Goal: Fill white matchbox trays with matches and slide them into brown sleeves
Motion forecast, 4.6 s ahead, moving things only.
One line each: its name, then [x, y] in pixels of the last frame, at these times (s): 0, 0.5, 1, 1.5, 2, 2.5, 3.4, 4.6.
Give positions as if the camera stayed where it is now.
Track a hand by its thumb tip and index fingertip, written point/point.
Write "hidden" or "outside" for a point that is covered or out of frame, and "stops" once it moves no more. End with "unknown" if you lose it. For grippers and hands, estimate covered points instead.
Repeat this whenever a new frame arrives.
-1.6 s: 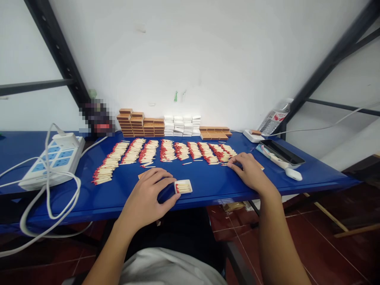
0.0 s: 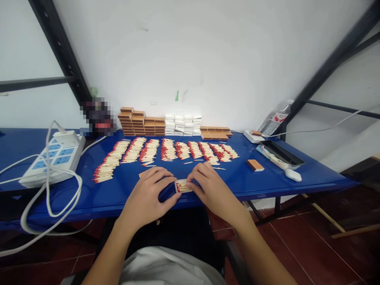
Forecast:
red-tipped wooden match: [219, 168] [219, 168] [214, 169] [212, 171] [207, 173] [207, 173] [206, 171] [183, 184]
right hand: [189, 182]/[188, 185] [190, 185]/[189, 187] [221, 167]/[224, 171] [212, 168]/[216, 174] [208, 171]/[210, 176] [207, 173]/[210, 178] [207, 170]/[209, 172] [188, 182]/[188, 185]

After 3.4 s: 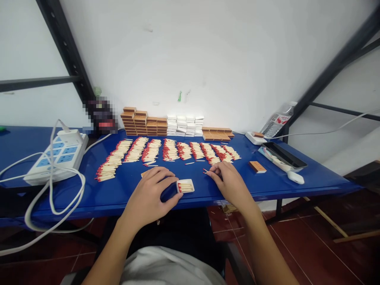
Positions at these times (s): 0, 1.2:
red-tipped wooden match: [208, 172] [185, 184]
right hand: [209, 171]/[211, 173] [190, 183]/[190, 185]

